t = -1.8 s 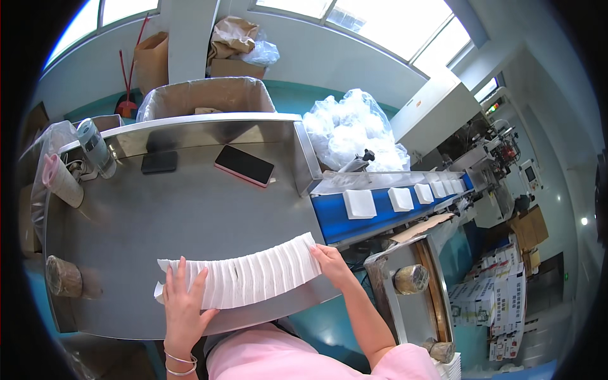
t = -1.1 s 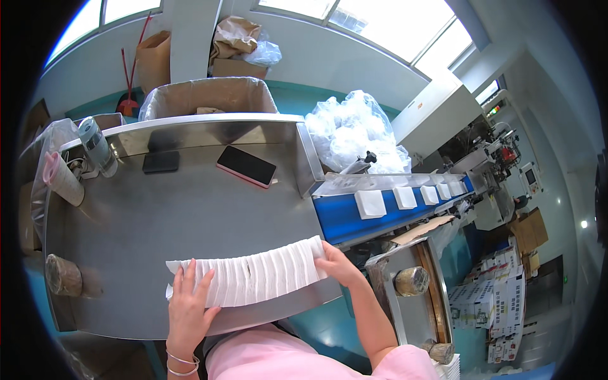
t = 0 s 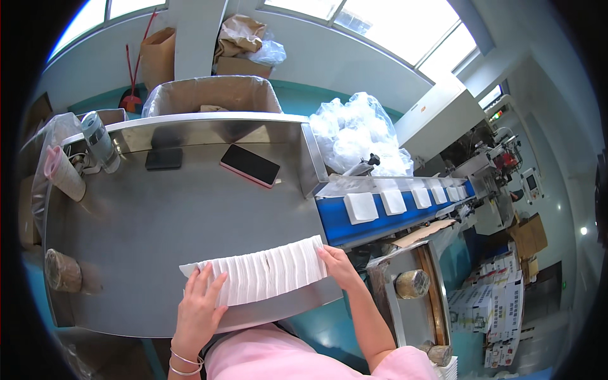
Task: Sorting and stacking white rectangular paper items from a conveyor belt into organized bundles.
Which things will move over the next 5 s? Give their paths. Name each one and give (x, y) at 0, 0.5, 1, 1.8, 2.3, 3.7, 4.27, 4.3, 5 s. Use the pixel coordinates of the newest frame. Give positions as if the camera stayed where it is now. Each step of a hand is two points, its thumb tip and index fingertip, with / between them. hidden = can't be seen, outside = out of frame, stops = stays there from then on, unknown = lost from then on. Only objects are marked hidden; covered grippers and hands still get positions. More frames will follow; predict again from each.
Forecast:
row of folded white napkins: (257, 274) (254, 274) (259, 273) (261, 273) (262, 273) (264, 262) (275, 264) stops
small white napkin stack: hidden hidden hidden hidden hidden hidden (334, 229) (342, 224) (382, 205)
left hand: (227, 310)/(225, 276) (230, 309)/(230, 278) (236, 311)/(236, 280) (245, 310)/(247, 280) (251, 310)/(252, 281) (287, 288)/(304, 254) (285, 292)/(303, 259) (284, 292)/(301, 258) (294, 290)/(304, 261)
right hand: (318, 255)/(312, 249) (318, 252)/(311, 247) (326, 248)/(322, 243) (311, 257)/(305, 253) (307, 264)/(305, 250) (302, 259)/(299, 248) (333, 239)/(329, 235) (330, 240)/(325, 236) (335, 239)/(332, 236)

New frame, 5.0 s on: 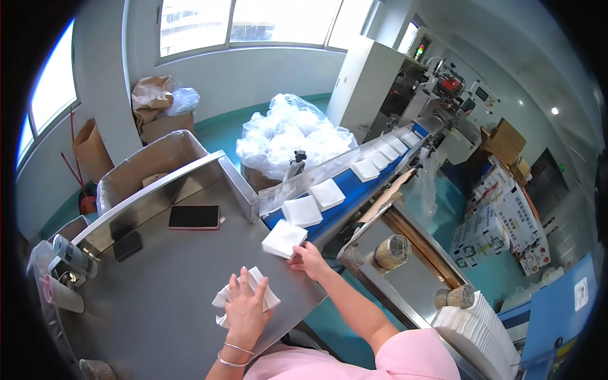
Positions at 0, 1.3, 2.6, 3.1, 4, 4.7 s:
row of folded white napkins: (246, 296) (257, 285) (257, 285) (258, 285) (222, 282) (226, 295)
small white napkin stack: (284, 239) (352, 171) hidden hidden hidden hidden
small white napkin stack: hidden hidden hidden hidden (268, 276) (288, 235)
left hand: (275, 311)/(268, 282) (278, 302)/(271, 270) (280, 308)/(257, 274) (275, 306)/(248, 274) (230, 303)/(220, 285) (236, 316)/(236, 299)
right hand: (297, 247)/(294, 245) (274, 279)/(271, 271) (266, 279)/(265, 280) (285, 260)/(281, 256) (288, 277)/(283, 263) (301, 247)/(310, 235)

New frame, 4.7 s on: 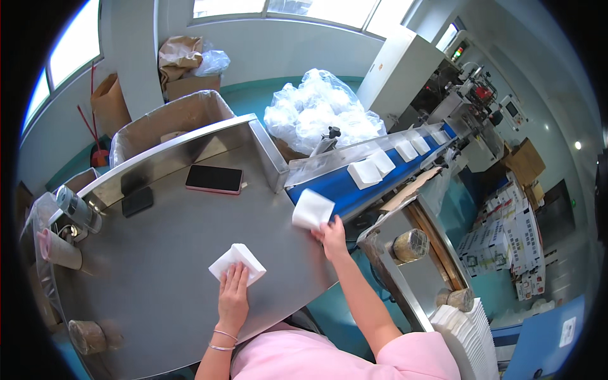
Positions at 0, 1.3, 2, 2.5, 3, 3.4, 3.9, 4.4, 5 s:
long row of folded white napkins: hidden (485, 333) (485, 333) (485, 333) (485, 333) (485, 333) (485, 333) (472, 330) (485, 329)
tape-wrapped cylindrical weight: (409, 246) (409, 246) (437, 284) (449, 324) stops
small white napkin stack: (313, 210) (419, 187) hidden hidden hidden hidden hidden hidden hidden
left hand: (244, 287)/(247, 269) (386, 258)/(402, 239) (422, 290)/(434, 278) (429, 336)/(443, 320) (443, 329)/(446, 320) (443, 328)/(448, 315) (449, 349)/(467, 332) (460, 337)/(471, 318) (473, 321)/(477, 304)
right hand: (322, 224)/(331, 214) (434, 303)/(435, 301) (452, 331)/(453, 332) (463, 358)/(472, 352) (463, 373)/(465, 374) (466, 368)/(470, 369) (470, 345)/(468, 347) (493, 363)/(492, 363) (492, 355)/(498, 352)

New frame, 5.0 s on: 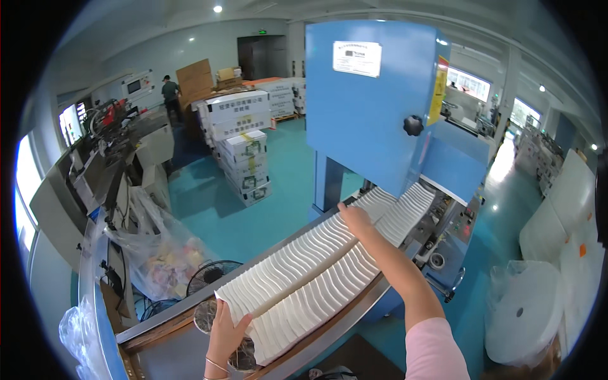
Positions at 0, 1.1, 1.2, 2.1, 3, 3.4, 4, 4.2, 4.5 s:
long row of folded white napkins: (287, 263) (278, 275) (278, 276) (180, 364) hidden hidden hidden hidden hidden
left hand: (251, 315)/(231, 299) (241, 300)/(227, 293) (244, 299)/(233, 289) outside unknown
right hand: (349, 216)/(347, 205) (339, 240)/(338, 218) (338, 242)/(335, 224) (213, 296)/(196, 266) unknown

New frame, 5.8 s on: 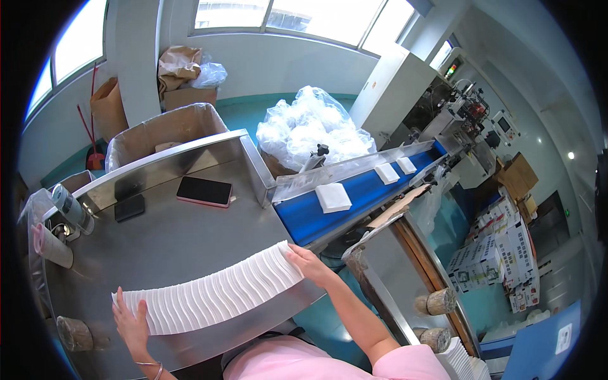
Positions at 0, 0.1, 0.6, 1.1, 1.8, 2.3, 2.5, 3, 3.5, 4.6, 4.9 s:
long row of folded white napkins: (211, 298) (211, 299) (212, 299) (216, 298) (214, 298) (216, 299) (216, 298) (221, 299) (220, 298) (223, 297) (225, 296)
small white napkin stack: hidden hidden hidden hidden hidden hidden hidden (301, 220) (401, 167) stops
small white napkin stack: hidden hidden hidden hidden hidden hidden hidden hidden (296, 235) (376, 176) (376, 176)
left hand: (141, 302)/(120, 288) (141, 302)/(120, 289) (148, 301)/(125, 286) (154, 301)/(129, 285) (153, 301)/(129, 285) (157, 302)/(132, 286) (158, 302)/(132, 285) (161, 304)/(135, 285) (165, 308)/(138, 287) (177, 316)/(149, 290) (180, 317)/(151, 290)
right hand: (289, 256)/(284, 250) (295, 249)/(290, 243) (292, 254)/(286, 249) (289, 258)/(282, 256) (289, 258)/(281, 253) (287, 257)/(281, 255) (288, 257)/(279, 253) (308, 238)/(300, 238) (310, 235)/(302, 234) (284, 259)/(276, 255) (314, 235)/(309, 232)

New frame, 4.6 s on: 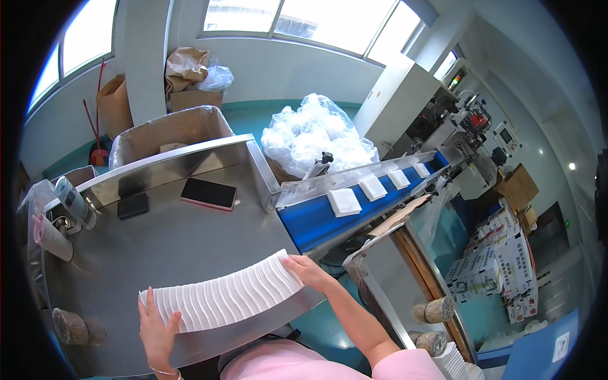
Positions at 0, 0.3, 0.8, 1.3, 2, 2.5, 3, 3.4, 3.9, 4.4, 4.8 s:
long row of folded white napkins: (224, 298) (225, 297) (227, 298) (229, 296) (235, 293) (238, 292) (238, 291) (239, 290) (238, 290) (237, 289) (242, 288)
small white napkin stack: hidden (303, 233) (372, 176) (372, 176) (372, 176) (372, 176) hidden hidden hidden hidden hidden
small white napkin stack: hidden hidden (294, 251) (386, 170) (386, 170) (386, 170) (386, 170) hidden hidden hidden hidden
small white napkin stack: hidden hidden hidden hidden (296, 231) (366, 178) (366, 178) (366, 178) (366, 178) hidden hidden
small white napkin stack: hidden hidden hidden hidden hidden (289, 244) (376, 167) (376, 167) (376, 167) (376, 167) hidden
small white napkin stack: hidden hidden hidden hidden hidden hidden (283, 252) (379, 177) stops
left hand: (177, 316)/(149, 289) (180, 317)/(152, 289) (187, 319)/(157, 290) (191, 318)/(162, 289) (200, 320)/(170, 289) (208, 321)/(177, 289) (210, 320)/(182, 289) (215, 322)/(187, 290) (221, 323)/(192, 292) (225, 322)/(196, 290) (226, 322)/(201, 290)
right hand: (285, 264)/(278, 259) (315, 241)/(310, 238) (305, 248)/(299, 246) (295, 254)/(289, 250) (311, 242)/(304, 242) (306, 245)/(299, 244) (301, 250)/(293, 247) (284, 264)/(279, 255) (281, 265)/(277, 259) (279, 267)/(274, 264) (306, 242)/(299, 241)

